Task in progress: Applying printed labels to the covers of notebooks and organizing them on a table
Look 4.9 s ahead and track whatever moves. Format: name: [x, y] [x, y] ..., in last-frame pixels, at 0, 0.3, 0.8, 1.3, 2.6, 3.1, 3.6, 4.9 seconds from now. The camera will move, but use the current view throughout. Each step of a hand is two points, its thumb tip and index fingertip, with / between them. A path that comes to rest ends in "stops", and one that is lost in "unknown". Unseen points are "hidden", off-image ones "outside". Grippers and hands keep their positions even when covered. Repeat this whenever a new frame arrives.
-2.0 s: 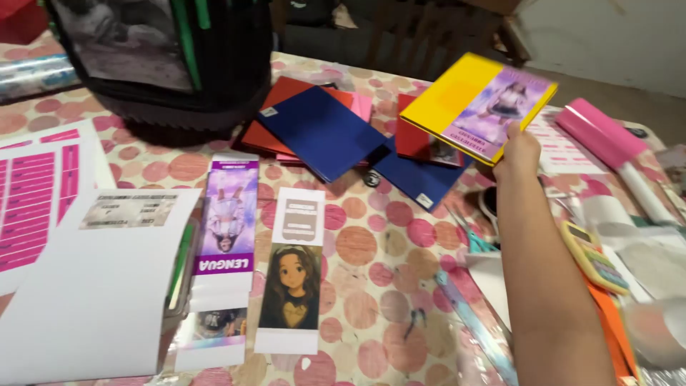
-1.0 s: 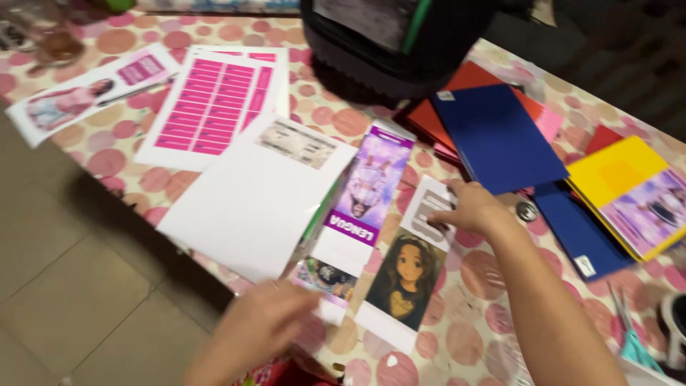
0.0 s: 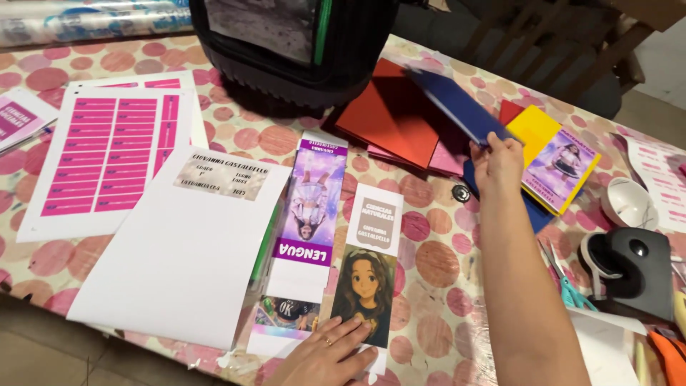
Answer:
dark blue notebook: [463, 108] [471, 115] [468, 124] stops
red-orange notebook: [390, 113] [390, 113] [393, 109] [422, 125] [432, 353] [426, 353] stops
Ciencias Naturales label with cartoon girl: [367, 279] [367, 279] [367, 279] [367, 279] [398, 340] [422, 367] [413, 361] outside
left hand: [365, 376]/[373, 352] [363, 373]/[372, 354] outside/[371, 361] outside/[369, 367] outside outside outside [485, 325]/[482, 307]
right hand: [490, 133]/[503, 145] [459, 137]/[461, 148] [424, 140]/[429, 143] [476, 145]/[492, 157] outside [478, 320]/[471, 290] [466, 276]/[466, 270] [511, 313]/[516, 308]

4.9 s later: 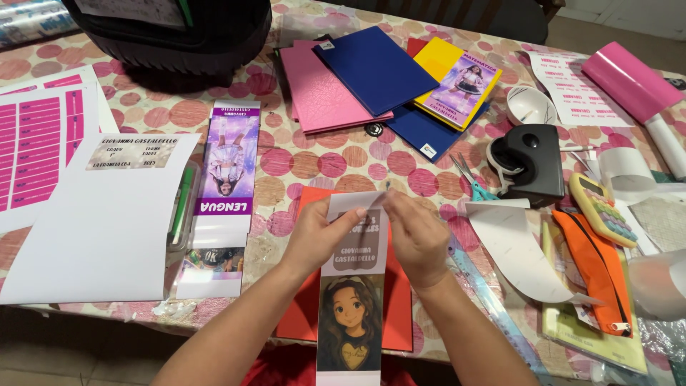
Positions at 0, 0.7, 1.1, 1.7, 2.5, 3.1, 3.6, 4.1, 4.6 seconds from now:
Ciencias Naturales label with cartoon girl: [353, 295] [355, 294] [355, 295] [356, 298] [363, 311] [359, 315] [357, 323] [357, 323] [373, 339]
left hand: [365, 219]/[367, 208] [371, 219]/[372, 206] [373, 220]/[373, 207] [336, 274]/[275, 285] [244, 255]/[242, 265] [227, 285]/[207, 298] [359, 268]/[349, 212] [358, 264]/[377, 219] [344, 262]/[378, 272]
right hand: [387, 204]/[387, 198] [385, 203]/[391, 192] [387, 205]/[388, 200] [404, 222]/[404, 222] [419, 232]/[420, 238] [415, 243]/[414, 251] [404, 251]/[399, 256] [402, 263]/[393, 262] [429, 268]/[429, 264]

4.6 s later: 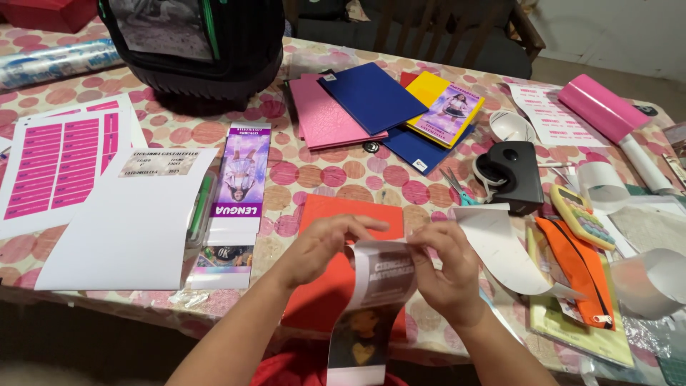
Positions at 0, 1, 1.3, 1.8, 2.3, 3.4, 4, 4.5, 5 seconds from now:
Ciencias Naturales label with cartoon girl: [368, 311] [386, 294] [385, 285] [367, 260] [370, 257] stops
left hand: [342, 230]/[371, 247] [364, 253]/[385, 225] [399, 270]/[391, 253] [381, 225]/[364, 227] [372, 223]/[352, 224] stops
right hand: [415, 244]/[413, 238] [425, 217]/[427, 217] [428, 210]/[431, 210] [405, 192]/[401, 174] [394, 191]/[395, 184] [395, 190]/[397, 185] [390, 196]/[396, 187] stops

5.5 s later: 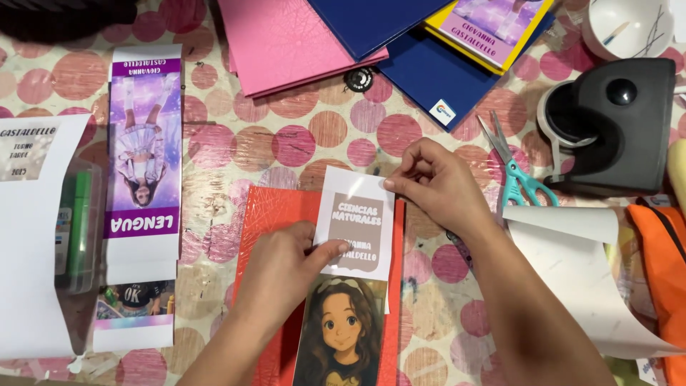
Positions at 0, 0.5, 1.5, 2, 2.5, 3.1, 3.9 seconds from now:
left hand: [341, 245]/[319, 244] [348, 245]/[316, 211] [345, 245]/[321, 219] [345, 245]/[325, 212] [345, 246]/[326, 209] [345, 246]/[326, 206] [344, 246]/[327, 200]

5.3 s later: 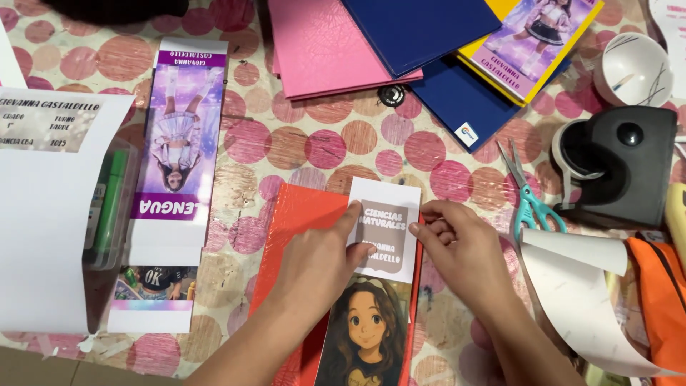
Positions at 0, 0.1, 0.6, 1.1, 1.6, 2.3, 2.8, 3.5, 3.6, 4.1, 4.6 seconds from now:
Ciencias Naturales label with cartoon girl: [372, 287] [371, 289] [372, 286] [371, 286] [372, 286] [373, 287] [372, 289] [371, 293] [371, 297] [369, 307] [372, 306]
clear blue ruler: hidden hidden hidden hidden hidden hidden hidden hidden hidden [513, 305] outside
curled white backing paper strip: [579, 295] [579, 295] [579, 295] [579, 295] [579, 295] [579, 295] [579, 295] [579, 295] [579, 295] [588, 309] [667, 278]
left hand: [368, 253]/[354, 210] [367, 251]/[352, 206] [369, 250]/[354, 205] [368, 251]/[353, 204] [367, 250]/[354, 204] [367, 251]/[354, 205] [368, 249]/[354, 206] [369, 249]/[351, 203] [368, 249]/[350, 200] [371, 244]/[347, 195] [333, 269]/[338, 269]
right hand: [417, 227]/[424, 211] [420, 219]/[424, 207] [409, 198]/[428, 182] [409, 200]/[430, 186] [410, 201]/[437, 188] [406, 205]/[433, 194] [412, 201]/[438, 185] [380, 215]/[415, 183] [443, 232]/[459, 208] [493, 291]/[517, 297] outside

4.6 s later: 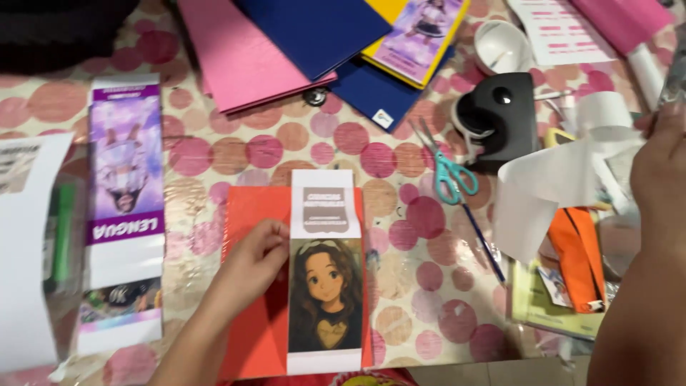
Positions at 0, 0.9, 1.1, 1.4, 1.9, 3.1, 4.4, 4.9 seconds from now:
clear blue ruler: [673, 91] [612, 107] [460, 172] [378, 191] [378, 192] [381, 216] [382, 228] [384, 233]
curled white backing paper strip: [541, 193] [599, 113] [533, 107] stops
left hand: [285, 247]/[289, 246] [294, 262]/[302, 248] [300, 263]/[304, 251] [303, 265]/[301, 262] [303, 269]/[310, 258] [310, 279]/[295, 285] [317, 288]/[306, 296] [309, 294]/[301, 308]
right hand: [679, 109]/[641, 134] [565, 141]/[631, 112] [467, 172]/[456, 151] [359, 189]/[344, 182] [355, 200]/[339, 188] [357, 226]/[341, 212] [361, 238]/[343, 225] [364, 247]/[344, 231]

